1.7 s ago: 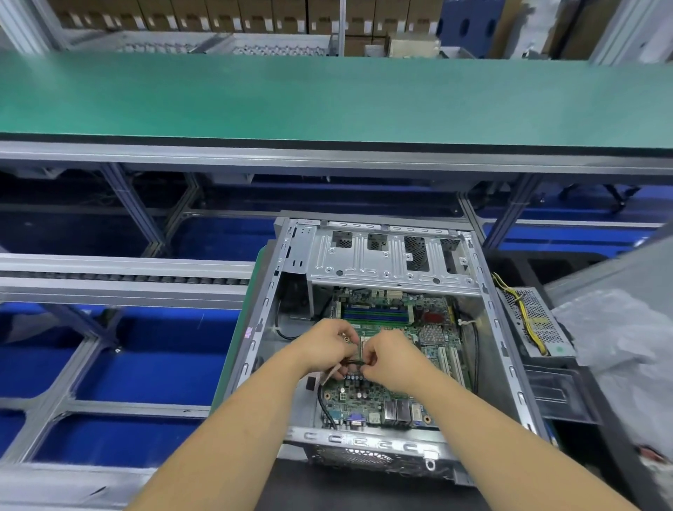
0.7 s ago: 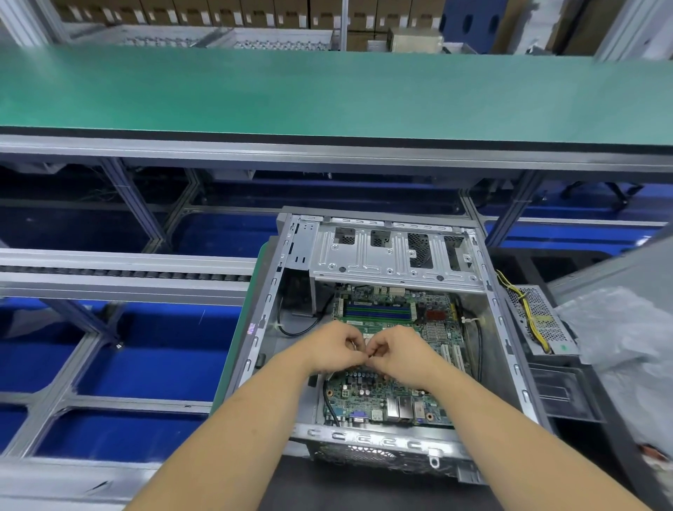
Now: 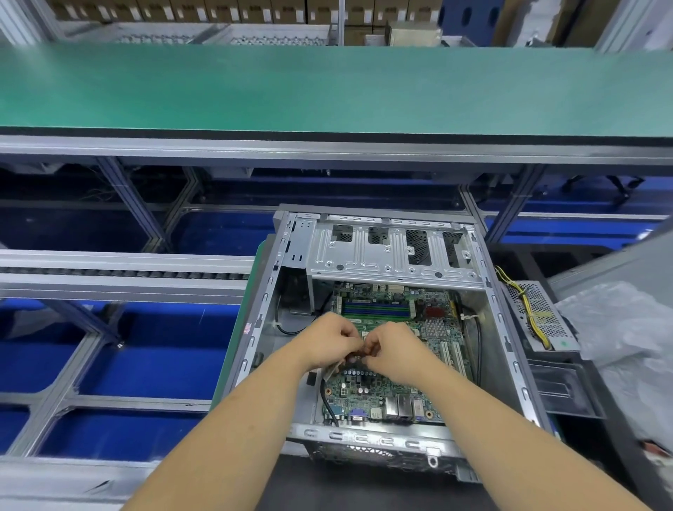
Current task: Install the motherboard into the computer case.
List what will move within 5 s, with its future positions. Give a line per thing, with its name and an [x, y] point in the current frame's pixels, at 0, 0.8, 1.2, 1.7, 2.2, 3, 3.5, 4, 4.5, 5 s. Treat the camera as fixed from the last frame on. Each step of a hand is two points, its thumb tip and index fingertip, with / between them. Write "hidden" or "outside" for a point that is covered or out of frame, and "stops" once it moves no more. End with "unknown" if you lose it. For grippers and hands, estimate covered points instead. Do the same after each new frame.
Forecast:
black cable with white label: [326, 376] [323, 382] [324, 381] [317, 393] stops
left hand: [355, 344]/[353, 356] [330, 343]/[324, 337] [327, 348]/[324, 338] [326, 353]/[323, 338] [325, 353]/[323, 339] [329, 355]/[325, 339] stops
right hand: [364, 361]/[364, 363] [361, 377]/[358, 374] [364, 371]/[361, 371] [359, 388]/[356, 395] [364, 384]/[361, 391] [359, 384]/[360, 391] [363, 383]/[360, 392] [364, 388]/[347, 395] [367, 386]/[345, 393] [358, 384]/[356, 394]

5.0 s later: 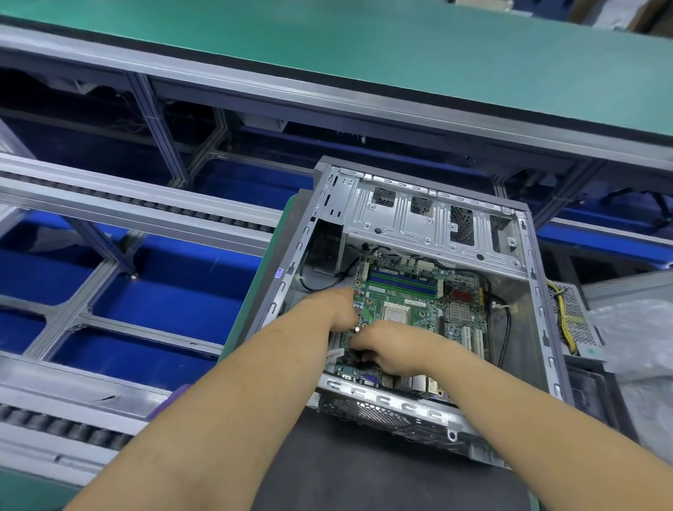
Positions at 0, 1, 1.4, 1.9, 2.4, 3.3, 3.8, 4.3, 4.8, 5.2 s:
black cable with white label: [334, 355] [334, 358] [335, 359] [336, 355] [329, 338] [328, 362] [323, 370] stops
left hand: [348, 317]/[348, 298] [364, 334]/[348, 298] [363, 335]/[346, 299] [366, 336]/[347, 300] [372, 310]/[366, 320] [347, 351]/[349, 362] [342, 363]/[343, 360] [347, 368]/[352, 356] [351, 363]/[351, 364] [346, 365]/[351, 359]
right hand: [375, 351]/[372, 359] [380, 351]/[367, 360] [382, 352]/[363, 358] [372, 361]/[367, 365] [364, 339]/[358, 336] [377, 343]/[388, 361] [380, 356]/[389, 369] [377, 357]/[386, 369] [385, 381]/[386, 374] [418, 393]/[414, 373]

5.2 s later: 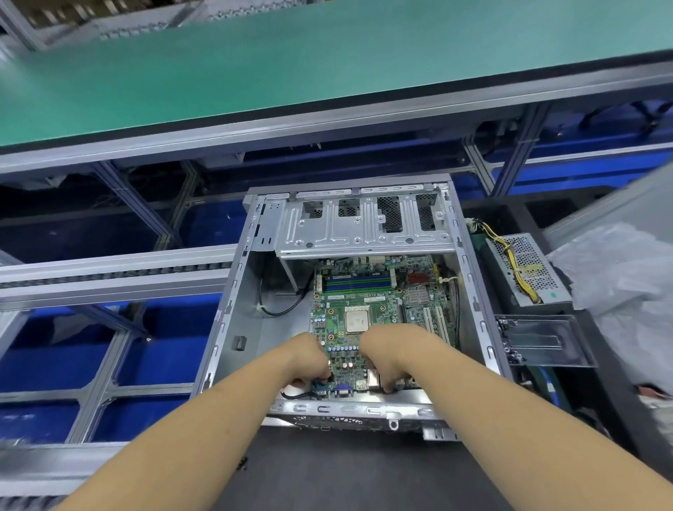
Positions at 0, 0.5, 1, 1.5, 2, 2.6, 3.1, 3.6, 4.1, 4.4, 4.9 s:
left hand: [318, 377]/[317, 371] [314, 379]/[316, 370] [319, 377]/[320, 371] [318, 378]/[322, 377] [324, 379]/[326, 383] stops

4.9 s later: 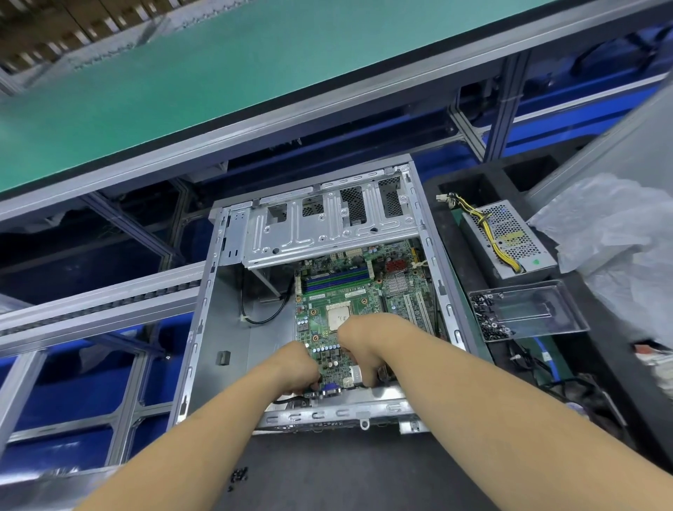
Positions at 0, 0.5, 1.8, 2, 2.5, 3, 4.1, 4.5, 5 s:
green motherboard: [362, 317] [362, 317] [361, 317] [362, 316] [358, 320] [354, 336] [355, 341] [356, 342] [361, 342]
black cable with white label: [284, 399] [285, 401] [286, 399] [286, 399] [280, 384] stops
left hand: [307, 378]/[313, 389] [302, 382]/[311, 392] [310, 373]/[309, 375] [309, 371]/[310, 376] [297, 328]/[296, 342] [326, 333]/[328, 341] [334, 329]/[336, 329] [327, 311]/[315, 280] [331, 315]/[321, 288]
right hand: [368, 383]/[364, 357] [369, 381]/[367, 357] [369, 384]/[365, 359] [368, 386]/[360, 358] [370, 381]/[357, 360] [379, 389]/[369, 383] [348, 411]/[366, 389] [351, 398]/[362, 386] [348, 410]/[365, 393]

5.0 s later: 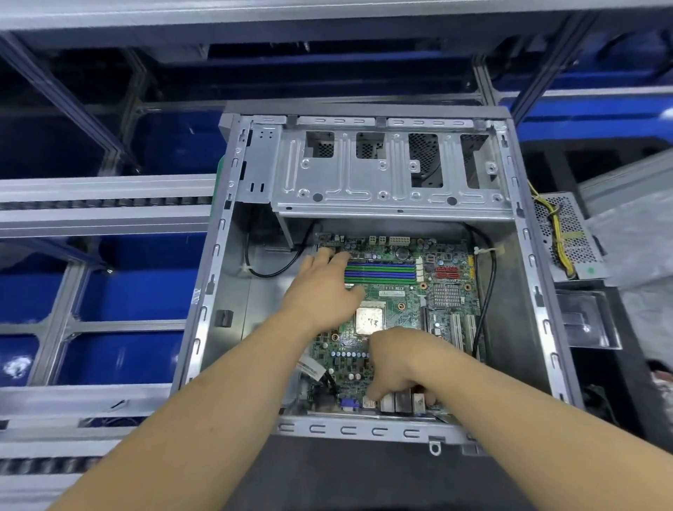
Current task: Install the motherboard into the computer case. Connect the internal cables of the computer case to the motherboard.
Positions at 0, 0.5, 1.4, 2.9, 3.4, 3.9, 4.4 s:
black cable with orange connector: [486, 300] [486, 300] [486, 300] [503, 318] [455, 308] [453, 329] [453, 329]
left hand: [358, 284]/[345, 248] [363, 283]/[346, 248] [359, 279]/[347, 253] [513, 367]/[485, 356] [470, 292]/[468, 292] [468, 264]/[459, 241] [474, 242]/[474, 246]
right hand: [369, 395]/[388, 379] [368, 399]/[375, 363] [377, 395]/[408, 379] [498, 196]/[493, 212] [546, 161]/[502, 199] [548, 158]/[510, 192] [547, 156]/[514, 194]

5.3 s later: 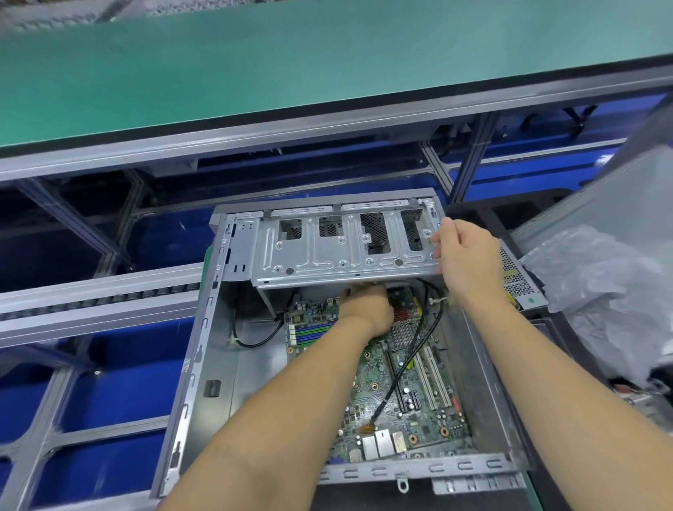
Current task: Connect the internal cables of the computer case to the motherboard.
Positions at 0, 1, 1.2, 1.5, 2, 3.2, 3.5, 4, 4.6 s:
green motherboard: [372, 375] [370, 375] [377, 379] [379, 382] [373, 382] [374, 389] [372, 382] stops
left hand: [385, 307]/[380, 297] [398, 325]/[388, 294] [405, 328]/[401, 293] [408, 329]/[411, 292] [338, 325]/[338, 325] [322, 344]/[318, 339] [318, 346]/[319, 332] [298, 344]/[298, 327] [303, 347]/[310, 337]
right hand: [448, 218]/[438, 248] [444, 217]/[438, 249] [443, 217]/[439, 249] [441, 217]/[439, 249] [343, 322]/[361, 345] [362, 361]/[365, 366] [382, 331]/[381, 321] [386, 335]/[386, 324] [410, 339]/[410, 329]

